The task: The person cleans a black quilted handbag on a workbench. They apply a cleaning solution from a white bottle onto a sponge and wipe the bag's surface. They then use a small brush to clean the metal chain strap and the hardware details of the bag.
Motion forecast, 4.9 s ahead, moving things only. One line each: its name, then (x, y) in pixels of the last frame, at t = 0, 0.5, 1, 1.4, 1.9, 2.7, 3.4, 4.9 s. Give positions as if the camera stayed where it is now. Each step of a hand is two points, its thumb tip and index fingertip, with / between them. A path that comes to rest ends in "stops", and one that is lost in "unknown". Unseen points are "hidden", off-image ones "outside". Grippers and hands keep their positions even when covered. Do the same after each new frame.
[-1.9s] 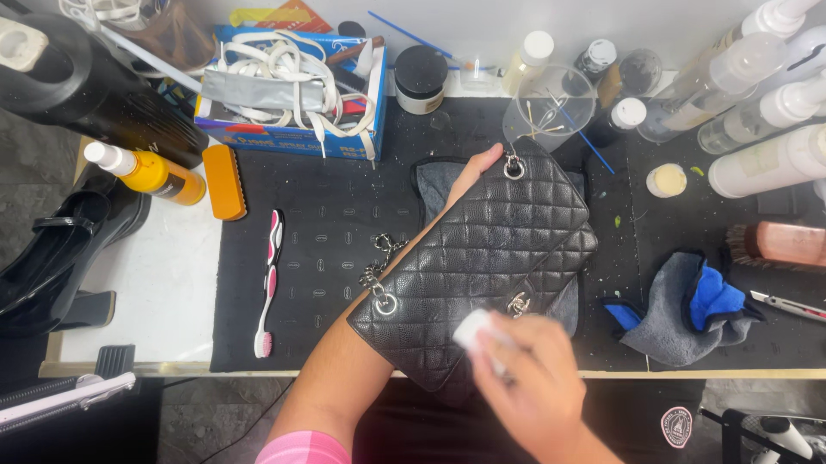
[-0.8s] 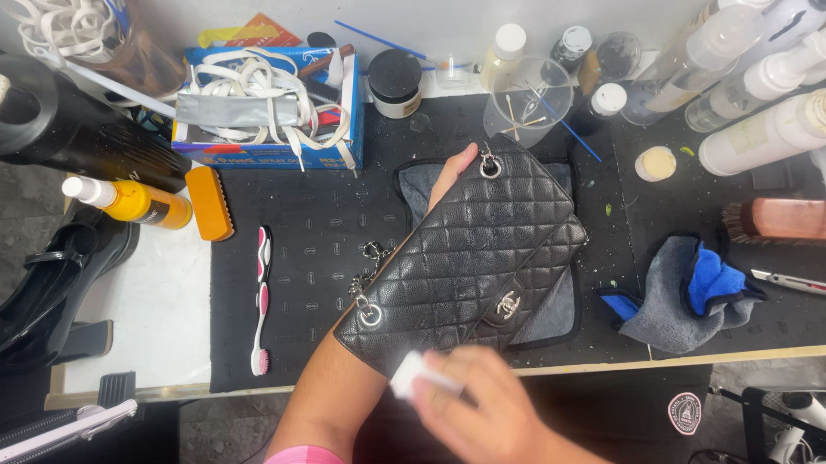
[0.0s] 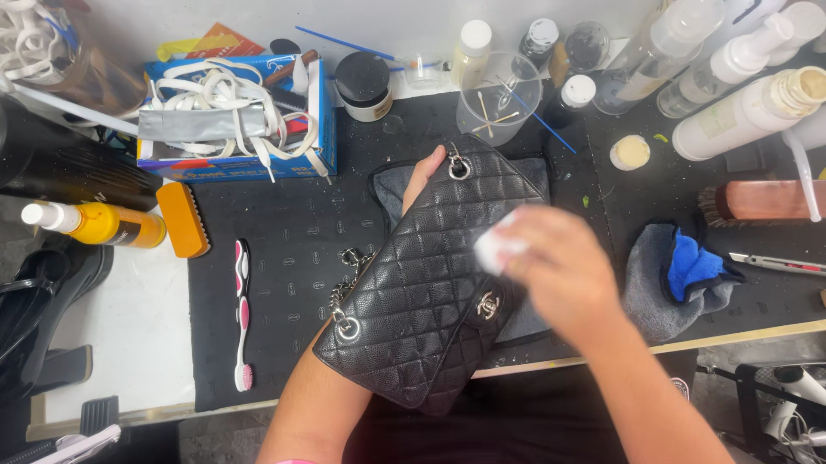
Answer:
white sponge: (497, 249) (511, 241) (513, 227) (517, 228) (548, 220) (477, 293) (425, 349) (423, 334)
right hand: (504, 263)/(501, 253) (500, 278)/(501, 262) (523, 241)/(524, 243) (526, 247)/(528, 233) (545, 239)/(555, 224) (484, 317)/(486, 299) (447, 376)/(428, 363) (423, 365)/(447, 347)

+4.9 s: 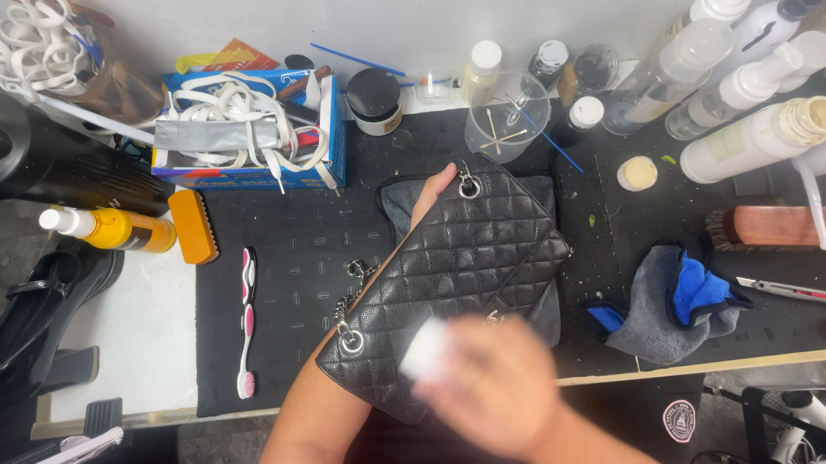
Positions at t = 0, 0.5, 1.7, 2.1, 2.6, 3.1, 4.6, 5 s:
white sponge: (427, 351) (470, 298) (527, 212) (672, 172) (701, 187) (713, 206) (698, 232) (692, 229)
right hand: (426, 382)/(451, 365) (466, 320)/(473, 306) (518, 234)/(539, 220) (666, 181)/(675, 164) (726, 176)/(715, 167) (756, 198)/(720, 187) (723, 234)/(723, 229) (717, 230)/(712, 211)

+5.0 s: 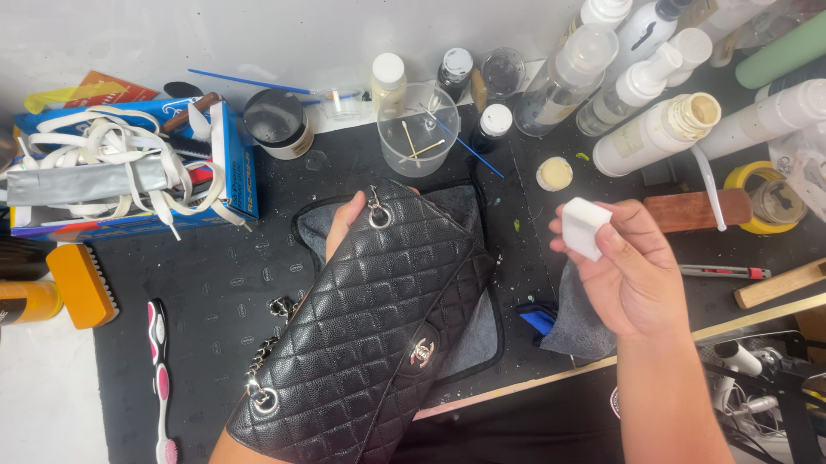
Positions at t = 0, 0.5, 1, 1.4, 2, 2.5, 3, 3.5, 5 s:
black quilted handbag: (364, 327) (361, 325) (362, 320) (364, 320) (366, 323) (364, 322) (365, 320) (354, 325) (374, 311)
white sponge: (585, 228) (575, 171) (566, 173) (576, 167) (588, 176) (586, 181) (595, 181) (389, 286) (348, 351)
left hand: (351, 190)/(406, 199) (351, 190)/(406, 200) (359, 192)/(412, 202) (359, 193)/(412, 203) (359, 191)/(412, 203) (356, 190)/(410, 203) (355, 191)/(406, 205) (360, 191)/(407, 208) (371, 183)/(402, 199)
right hand: (605, 228)/(598, 209) (567, 177)/(569, 162) (561, 177)/(557, 165) (568, 175)/(571, 160) (576, 180)/(584, 166) (575, 189)/(582, 173) (573, 184)/(586, 171) (364, 311)/(359, 283) (321, 402)/(293, 390)

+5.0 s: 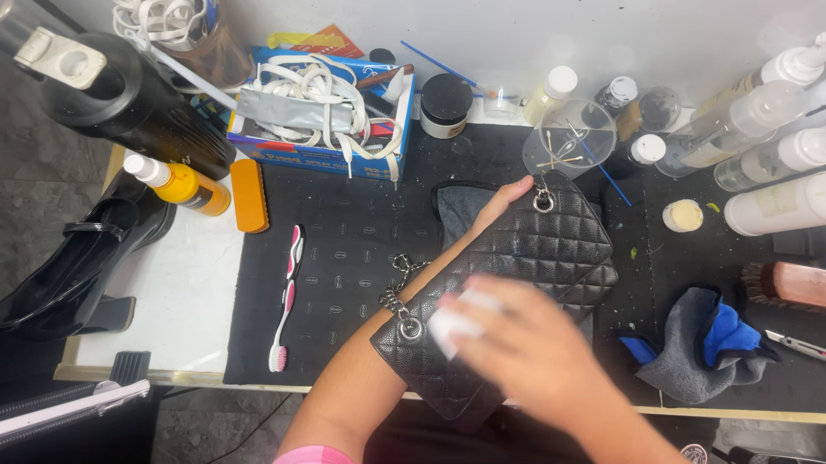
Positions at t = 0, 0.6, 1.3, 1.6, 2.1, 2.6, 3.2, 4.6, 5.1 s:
black quilted handbag: (497, 294) (496, 298) (537, 280) (538, 255) (535, 261) (525, 264) (501, 263) (470, 276) (476, 270)
white sponge: (456, 324) (568, 330) (638, 291) (640, 275) stops
black sponge: (812, 246) (812, 246) (812, 246) (812, 246) outside (786, 266) (702, 194) (530, 222) (470, 261)
left hand: (531, 179)/(560, 201) (536, 180)/(580, 210) (530, 175)/(584, 207) (530, 152)/(584, 188) (531, 151)/(584, 184) (534, 153)/(589, 183) (525, 148)/(582, 177) (509, 159)/(552, 183) (513, 157)/(553, 185)
right hand: (477, 348)/(459, 329) (571, 345)/(585, 334) (725, 312)/(753, 302) outside outside (812, 271)/outside (724, 193)/(734, 172) (541, 237)/(557, 208) (473, 269)/(480, 240)

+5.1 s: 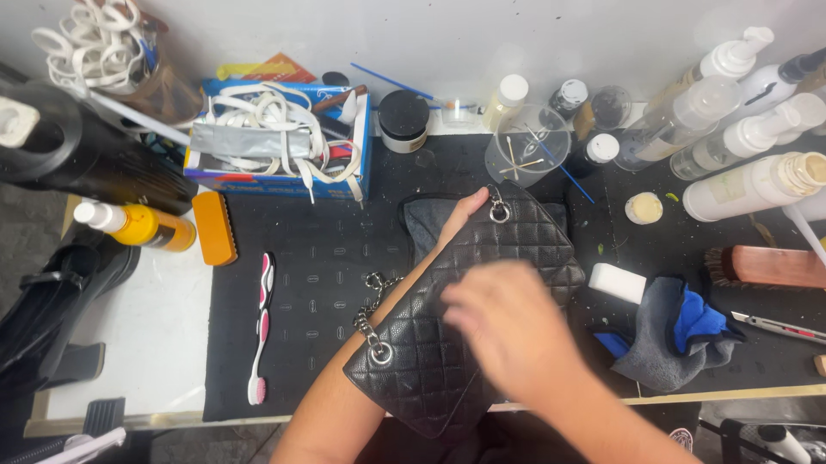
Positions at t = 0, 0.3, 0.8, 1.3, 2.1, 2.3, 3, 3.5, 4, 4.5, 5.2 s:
black quilted handbag: (462, 307) (453, 316) (468, 290) (467, 294) (467, 306) (464, 310) (455, 313) (457, 315) (452, 316) (453, 314) (467, 300)
black sponge: (454, 304) (471, 275) (378, 403) (370, 393) (473, 367) (492, 340) (547, 266) (564, 221) (487, 292) (506, 288) (442, 358)
right hand: (456, 324)/(458, 297) (471, 294)/(479, 275) (396, 410)/(385, 380) (388, 432)/(369, 401) (473, 380)/(475, 373) (457, 433)/(448, 412) (543, 267)/(556, 256) (546, 216)/(559, 204) (483, 298)/(488, 276) (511, 304)/(514, 287) (423, 393)/(426, 370)

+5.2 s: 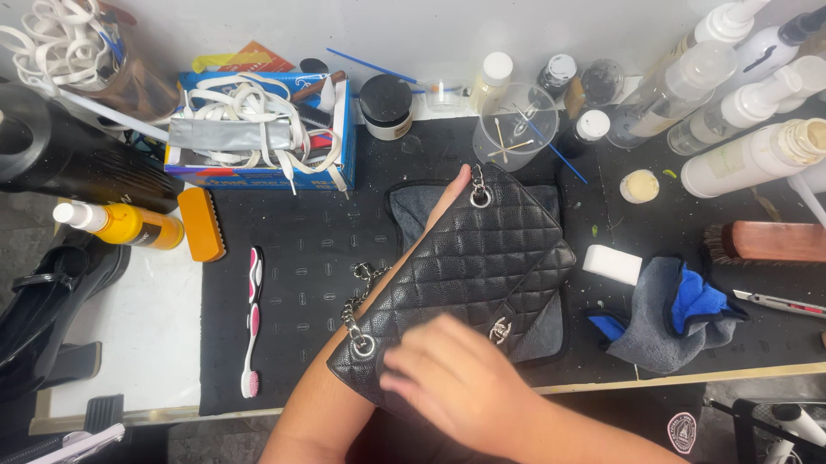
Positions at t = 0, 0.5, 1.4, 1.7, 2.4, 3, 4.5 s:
black quilted handbag: (454, 284) (456, 282) (458, 281) (455, 288) (449, 295) (441, 297) (436, 299)
black sponge: (421, 341) (369, 400) (384, 379) (462, 331) (558, 232) (442, 279) hidden
right hand: (400, 377)/(402, 354) (380, 417)/(378, 389) (405, 397)/(391, 367) (462, 350)/(462, 325) (549, 227)/(559, 217) (459, 291)/(453, 269) (473, 270)/(476, 246)

